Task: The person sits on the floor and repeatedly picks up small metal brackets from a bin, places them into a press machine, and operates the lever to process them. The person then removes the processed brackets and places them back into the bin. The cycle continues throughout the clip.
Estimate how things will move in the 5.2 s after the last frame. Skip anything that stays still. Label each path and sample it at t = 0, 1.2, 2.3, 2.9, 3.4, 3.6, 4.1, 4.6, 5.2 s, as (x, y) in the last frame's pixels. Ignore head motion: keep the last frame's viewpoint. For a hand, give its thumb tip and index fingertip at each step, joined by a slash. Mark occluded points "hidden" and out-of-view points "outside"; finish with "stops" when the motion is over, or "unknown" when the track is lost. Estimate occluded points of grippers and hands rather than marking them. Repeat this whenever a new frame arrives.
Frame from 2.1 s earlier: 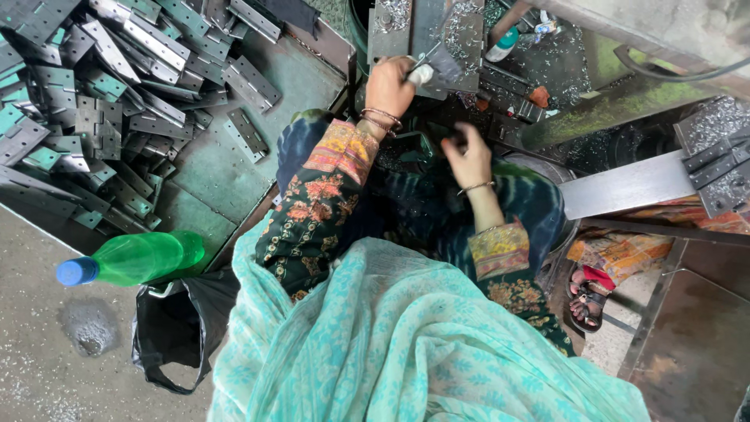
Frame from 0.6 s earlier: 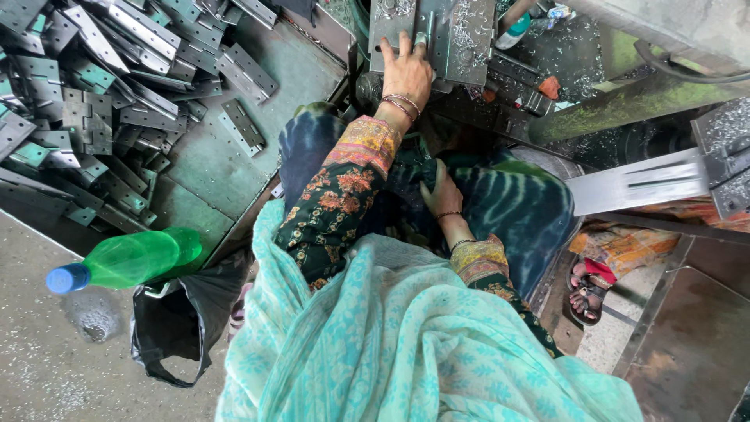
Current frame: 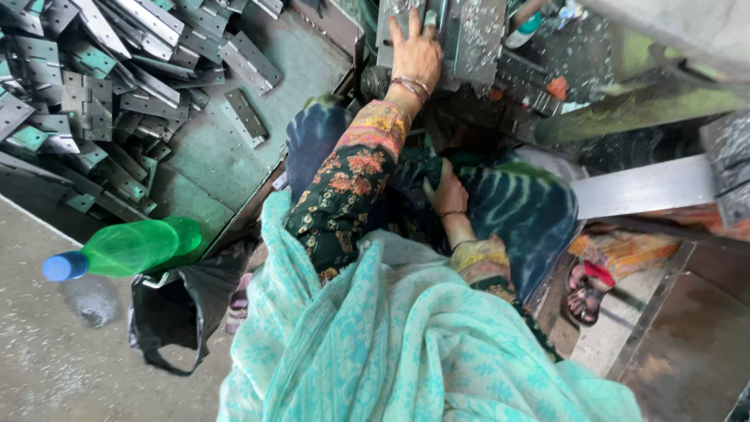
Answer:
steel hinge: (443, 16) (444, 10) outside outside outside outside outside hidden hidden
steel hinge: (246, 117) (246, 117) (232, 101) (233, 123) (234, 122) (229, 108) (463, 48) (451, 22) (445, 20)
press lever with black wrapped grip: (432, 171) (434, 169) (442, 160) (439, 162) (433, 164) (436, 164) (444, 167) (445, 166) (436, 171)
left hand: (430, 52)/(429, 40) (435, 45)/(432, 32) (246, 109)/(207, 93) (244, 129)/(215, 107) (237, 124)/(203, 100) (231, 101)/(198, 72) (425, 97)/(433, 75) (430, 82)/(431, 71) (438, 78)/(439, 71)

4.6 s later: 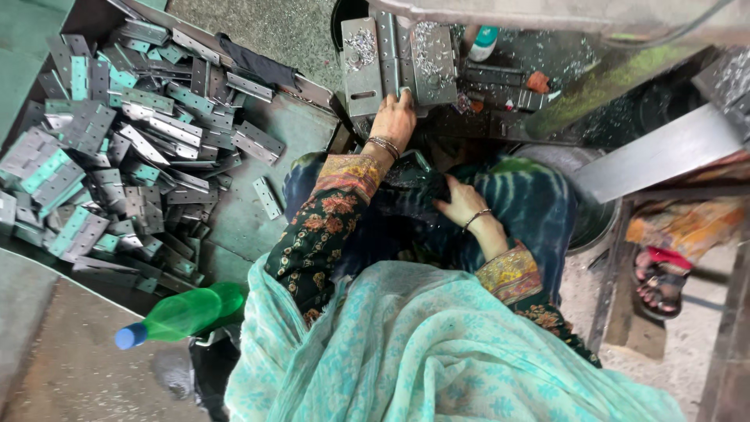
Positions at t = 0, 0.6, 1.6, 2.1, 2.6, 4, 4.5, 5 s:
steel hinge: (396, 68) (395, 68) (395, 57) (399, 57) (400, 54) (400, 89) (439, 92) (399, 86)
press lever with black wrapped grip: (438, 188) (411, 192) (404, 198) (411, 190) (407, 198) (396, 194) (343, 185) (343, 185)
left hand: (405, 119)/(404, 110) (410, 113)/(410, 108) (406, 97)/(401, 92) (402, 95)/(399, 84) (406, 93)/(399, 78) (398, 113)/(397, 101) (411, 87)/(406, 77) (407, 116)/(400, 103)
right hand: (434, 202)/(446, 173) (429, 204)/(444, 178) (434, 207)/(448, 182) (440, 207)/(453, 186) (434, 204)/(450, 183) (431, 189)/(445, 169) (447, 111)/(454, 96) (420, 147)/(418, 119)

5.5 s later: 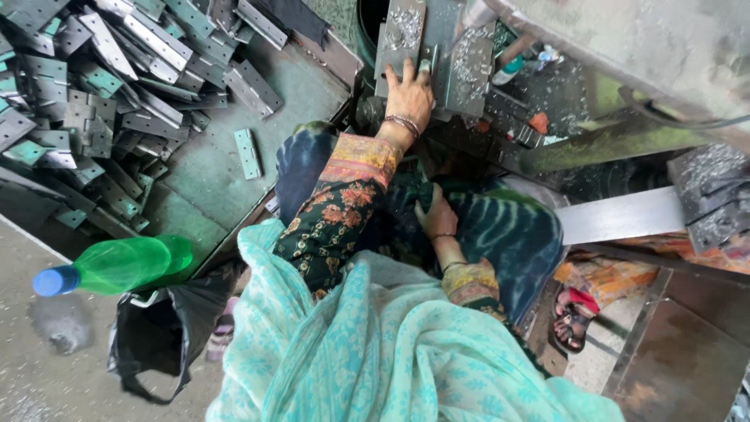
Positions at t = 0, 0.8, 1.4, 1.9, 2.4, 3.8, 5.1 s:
steel hinge: (432, 64) (436, 52) (434, 37) (437, 31) (435, 21) stops
press lever with black wrapped grip: (424, 198) (427, 194) (424, 190) (421, 195) (506, 189) stops
left hand: (427, 93)/(423, 79) (423, 86)/(421, 80) (426, 86)/(421, 79) (428, 76)/(420, 63) (413, 88)/(418, 66) (382, 114)/(383, 104) (420, 356)/(418, 311)
right hand: (413, 201)/(433, 178) (419, 202)/(437, 178) (417, 198)/(435, 176) (408, 202)/(427, 179) (469, 175)/(490, 143) (521, 373)/(543, 342) (555, 394)/(575, 371)

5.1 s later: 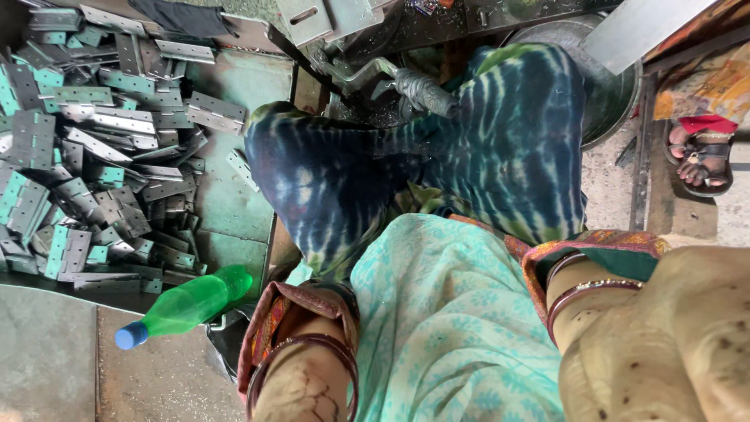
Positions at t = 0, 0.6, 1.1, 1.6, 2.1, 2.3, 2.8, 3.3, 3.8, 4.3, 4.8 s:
steel hinge: (241, 169) (241, 169) (241, 169) (241, 169) (240, 170) (240, 170) (249, 161) (264, 88) (377, 76) (367, 92) (391, 90)
press lever with black wrapped grip: (425, 93) (425, 93) (425, 93) (417, 99) (414, 108) (415, 110) (415, 108) (392, 108) hidden hidden hidden
left hand: (322, 315)/(253, 288) (336, 299)/(256, 270) (207, 161)/(173, 151) (277, 173)/(252, 172) (272, 176)/(256, 166) (268, 176)/(254, 165) (264, 160)/(239, 162) (311, 98)/(272, 67) (405, 76)/(371, 43) (399, 84)/(382, 47) (400, 86)/(396, 51)
right hand: (503, 299)/(506, 268) (551, 336)/(557, 300) (465, 107)/(471, 77) (421, 112)/(420, 87) (418, 118)/(416, 94) (417, 118)/(415, 94) (417, 117)/(416, 93) (400, 115)/(396, 78) (410, 102)/(409, 65) (419, 109)/(407, 87) (439, 93)/(420, 101)

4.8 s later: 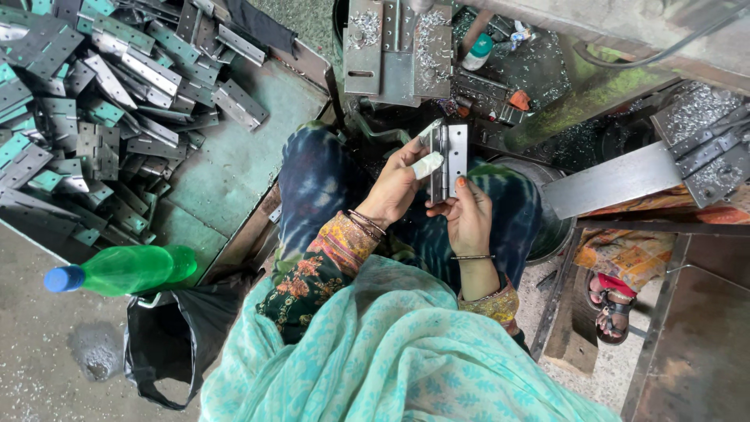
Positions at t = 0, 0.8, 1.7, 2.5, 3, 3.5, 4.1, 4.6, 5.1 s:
steel hinge: (448, 162) (435, 117) (420, 81) (414, 66) (418, 76) (413, 61) (415, 55) stops
press lever with black wrapped grip: hidden hidden (438, 164) (434, 182) (432, 189) (429, 188) (428, 198) (431, 187) (428, 189)
left hand: (437, 160)/(442, 134) (421, 110)/(422, 90) (416, 109)/(416, 95) (416, 105)/(406, 99) (415, 104)/(406, 101) (414, 99)/(407, 93) (409, 88)/(406, 81) (412, 84)/(407, 82) (411, 79)/(406, 75)
right hand: (462, 179)/(443, 178) (455, 130)/(441, 132) (431, 177)/(443, 146) (427, 203)/(444, 169) (425, 205)/(444, 182) (421, 203)/(440, 183) (420, 204)/(438, 187) (423, 197)/(440, 182) (421, 196)/(439, 181)

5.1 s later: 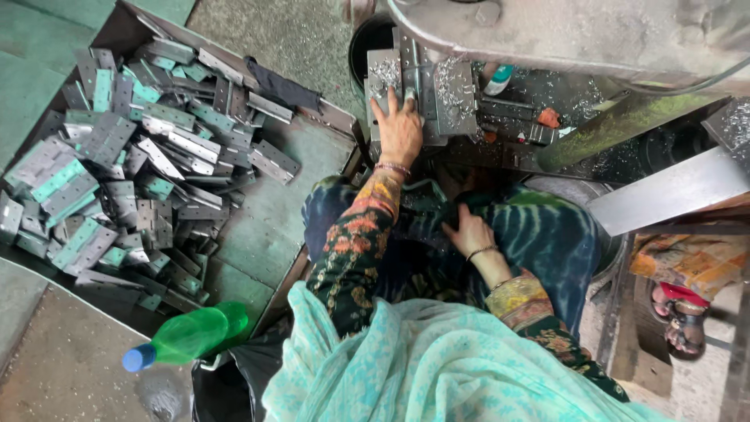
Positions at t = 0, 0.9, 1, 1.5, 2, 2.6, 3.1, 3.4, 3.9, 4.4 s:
steel hinge: (417, 87) (410, 72) (410, 70) (407, 87) (415, 111) (411, 132) (418, 140) (418, 125) (415, 117) (417, 104)
press lever with black wrapped grip: (450, 216) (449, 213) (446, 220) (445, 213) (451, 195) (441, 215) (443, 221) (443, 225) (444, 230) (449, 228)
left hand: (415, 114)/(409, 109) (411, 110)/(409, 95) (412, 110)/(408, 94) (409, 122)/(404, 109) (405, 143)/(405, 129) (380, 138)/(382, 127) (405, 133)/(399, 112) (422, 154)/(412, 142) (416, 144)/(410, 144) (415, 131)/(409, 127)
right hand: (444, 223)/(460, 205) (442, 225)/(458, 208) (439, 228)/(455, 210) (441, 226)/(456, 209) (442, 211)/(458, 192) (431, 157)/(443, 137) (436, 166)/(428, 153) (437, 185)/(438, 166) (441, 239)/(456, 210) (446, 240)/(460, 210)

